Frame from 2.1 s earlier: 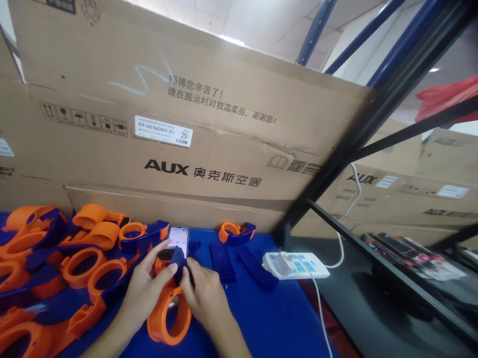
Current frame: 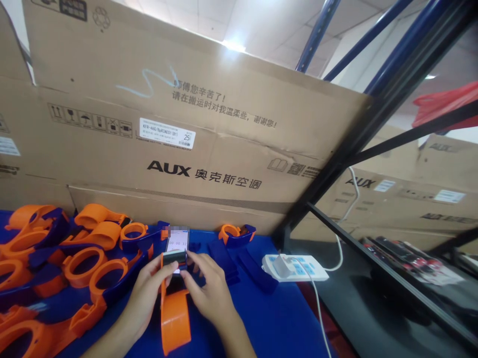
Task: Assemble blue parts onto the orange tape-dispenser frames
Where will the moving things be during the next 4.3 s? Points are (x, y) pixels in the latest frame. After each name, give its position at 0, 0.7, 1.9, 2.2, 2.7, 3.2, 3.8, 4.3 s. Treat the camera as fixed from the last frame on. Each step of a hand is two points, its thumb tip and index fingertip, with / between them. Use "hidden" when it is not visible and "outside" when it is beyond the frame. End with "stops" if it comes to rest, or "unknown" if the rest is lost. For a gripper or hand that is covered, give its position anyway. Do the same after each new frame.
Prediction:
orange tape-dispenser frame: (174, 306) (170, 312) (173, 308) (175, 309) (176, 308) (175, 317) (160, 318) (167, 315)
small blue plastic side plate: (187, 260) (187, 264) (180, 260) (180, 260) (180, 260) (189, 265) (200, 258) (206, 258)
left hand: (177, 261)/(176, 260) (178, 260)/(176, 269) (175, 261)/(180, 259) (176, 262)/(180, 259) (176, 261)/(179, 258) (183, 265)/(185, 267) (174, 260)/(180, 258) (175, 260)/(178, 255)
right hand: (186, 272)/(184, 251) (186, 274)/(182, 255) (188, 276)/(183, 254) (186, 279)/(183, 255) (186, 279)/(182, 255) (190, 278)/(188, 249) (207, 258)/(195, 256) (210, 259)/(205, 248)

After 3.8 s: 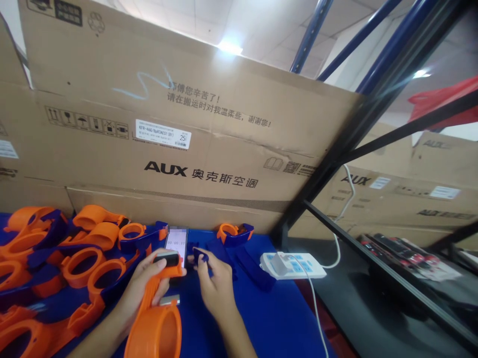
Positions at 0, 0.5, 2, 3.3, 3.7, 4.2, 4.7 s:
orange tape-dispenser frame: (157, 314) (163, 313) (144, 304) (158, 320) (149, 309) (133, 295) (142, 297)
black roller: (167, 261) (168, 259) (178, 276) hidden (169, 285) stops
serrated metal blade: (167, 254) (167, 253) (147, 242) (176, 263) (197, 248) (170, 301) (166, 302)
left hand: (171, 258)/(177, 257) (172, 258)/(176, 253) (148, 243)/(157, 241) (176, 261)/(180, 259) (162, 250)/(168, 251) (141, 236)/(150, 236) (151, 239)/(158, 242)
right hand: (203, 256)/(192, 254) (208, 257)/(202, 246) (186, 283)/(182, 273) (184, 266)/(183, 264) (204, 252)/(204, 255) (183, 298)/(179, 301) (185, 282)/(179, 285)

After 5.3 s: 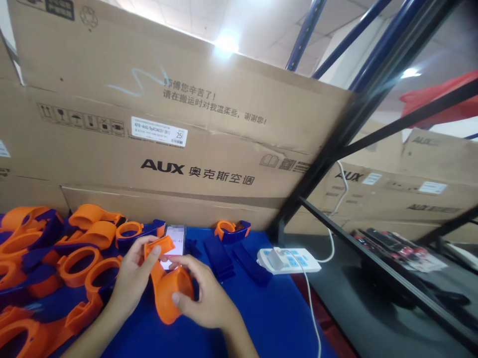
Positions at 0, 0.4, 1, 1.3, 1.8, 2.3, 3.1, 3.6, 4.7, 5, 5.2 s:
orange tape-dispenser frame: (167, 280) (170, 269) (113, 334) outside outside (49, 342) stops
orange tape-dispenser frame: (105, 275) (105, 275) (105, 275) (105, 275) (105, 275) (105, 275) (122, 285) (173, 299) (156, 313) stops
curved blue plastic cover: (117, 280) (117, 280) (117, 280) (117, 280) (117, 280) (117, 280) (166, 289) (194, 294) (179, 286) (179, 285) (175, 286)
small blue plastic side plate: hidden hidden hidden hidden hidden hidden hidden (183, 256) (169, 269) stops
left hand: (159, 245)/(159, 238) (171, 251)/(155, 226) outside/(120, 298) outside/(121, 329) outside/(61, 335) outside/(84, 306) (130, 308)/(153, 290) (183, 339)/(210, 346) (167, 271)/(168, 255) stops
right hand: (172, 300)/(171, 260) (165, 295)/(176, 255) (191, 301)/(179, 270) (192, 288)/(179, 278) (194, 277)/(180, 280) (193, 272)/(179, 279) (191, 268)/(182, 270) (184, 267)/(185, 240) (171, 277)/(164, 266) (172, 280)/(165, 274) (172, 280)/(165, 275)

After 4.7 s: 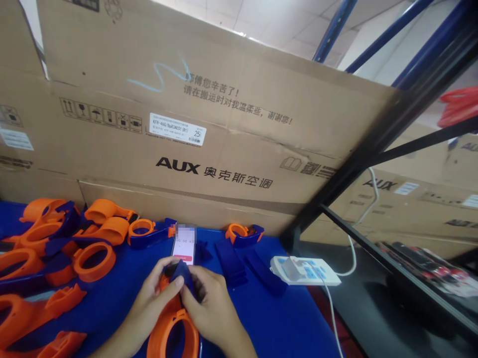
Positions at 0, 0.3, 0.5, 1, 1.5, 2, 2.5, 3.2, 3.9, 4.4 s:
orange tape-dispenser frame: (172, 323) (168, 321) (168, 321) (164, 318) (162, 325) (162, 331) (164, 325) stops
curved blue plastic cover: (193, 292) (192, 291) (188, 292) (189, 294) (231, 253) (226, 257) (224, 251) (231, 251) (225, 249) (231, 249)
small blue plastic side plate: (181, 272) (178, 270) (178, 272) (162, 265) (168, 269) (178, 276) (182, 273) (184, 275) (186, 277) (188, 277)
left hand: (180, 275)/(180, 258) (177, 272)/(176, 259) (177, 273)/(177, 257) (163, 265)/(170, 251) (173, 267)/(174, 252) (174, 271)/(180, 260) (174, 270)/(179, 258) (176, 269)/(181, 262) (177, 271)/(182, 263) (177, 274)/(183, 265)
right hand: (184, 282)/(177, 270) (185, 285)/(178, 278) (185, 285)/(178, 279) (199, 268)/(191, 260) (244, 253)/(241, 238) (238, 249)/(233, 242) (217, 263)/(214, 255) (229, 263)/(227, 253) (228, 257)/(221, 258) (234, 253)/(230, 256)

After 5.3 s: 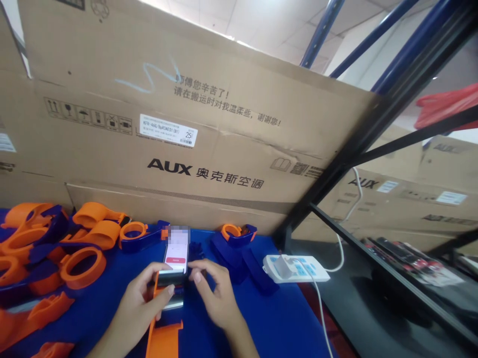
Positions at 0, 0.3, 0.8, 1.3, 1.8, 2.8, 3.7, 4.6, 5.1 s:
orange tape-dispenser frame: (161, 328) (164, 325) (162, 325) (159, 325) (147, 322) (153, 322) (165, 333) (160, 334) (160, 336)
small blue plastic side plate: (187, 276) (182, 276) (178, 276) (178, 275) (169, 270) (171, 272) (181, 276) (211, 267) hidden
black roller: (171, 279) (168, 277) (164, 276) (165, 276) hidden hidden (167, 284) (167, 288) (169, 290)
left hand: (175, 282)/(173, 272) (174, 280)/(174, 268) (170, 273)/(174, 272) (170, 274)/(173, 272) (167, 262)/(170, 263) (171, 270)/(170, 276) (175, 276)/(177, 272) (175, 281)/(176, 277) (179, 284)/(176, 273)
right hand: (195, 272)/(189, 266) (180, 292)/(178, 265) (179, 289)/(176, 268) (178, 290)/(173, 268) (179, 284)/(173, 267) (184, 288)/(175, 272) (179, 291)/(176, 265) (214, 268)/(209, 265) (184, 278)/(185, 289)

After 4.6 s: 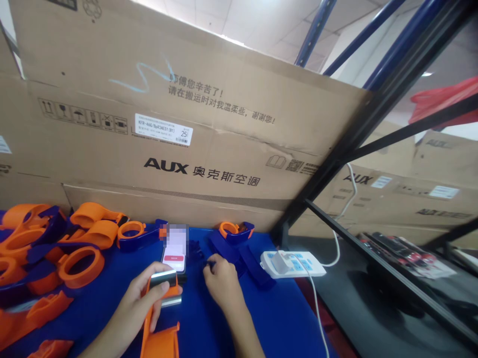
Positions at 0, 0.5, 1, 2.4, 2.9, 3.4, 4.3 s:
orange tape-dispenser frame: (158, 328) (158, 331) (150, 324) (155, 341) (112, 315) (123, 320) (165, 274)
black roller: (163, 282) (166, 285) (196, 265) hidden (170, 291) stops
serrated metal blade: (163, 274) (165, 274) (158, 265) (171, 282) (193, 259) (174, 274) (139, 303)
left hand: (172, 278)/(174, 273) (177, 280)/(174, 270) (166, 267)/(168, 259) (174, 286)/(176, 268) (116, 243)/(129, 237) (127, 251)/(138, 244) (148, 251)/(146, 236)
right hand: (212, 264)/(206, 262) (181, 274)/(183, 285) (200, 267)/(198, 266) (180, 284)/(178, 286) (199, 262)/(200, 269) (135, 317)/(141, 315) (170, 302)/(180, 252)

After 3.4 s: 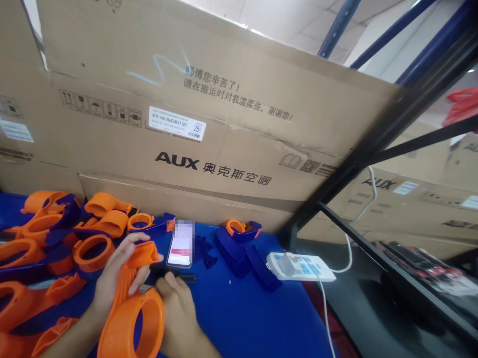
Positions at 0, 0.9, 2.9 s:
orange tape-dispenser frame: (134, 306) (174, 266) (109, 283)
serrated metal blade: (181, 267) (147, 291) (147, 291)
left hand: (138, 241)/(148, 235) (157, 243)/(155, 228) (79, 227)/(84, 226)
right hand: (142, 304)/(148, 303) (177, 293)/(189, 246) (208, 271)/(190, 261)

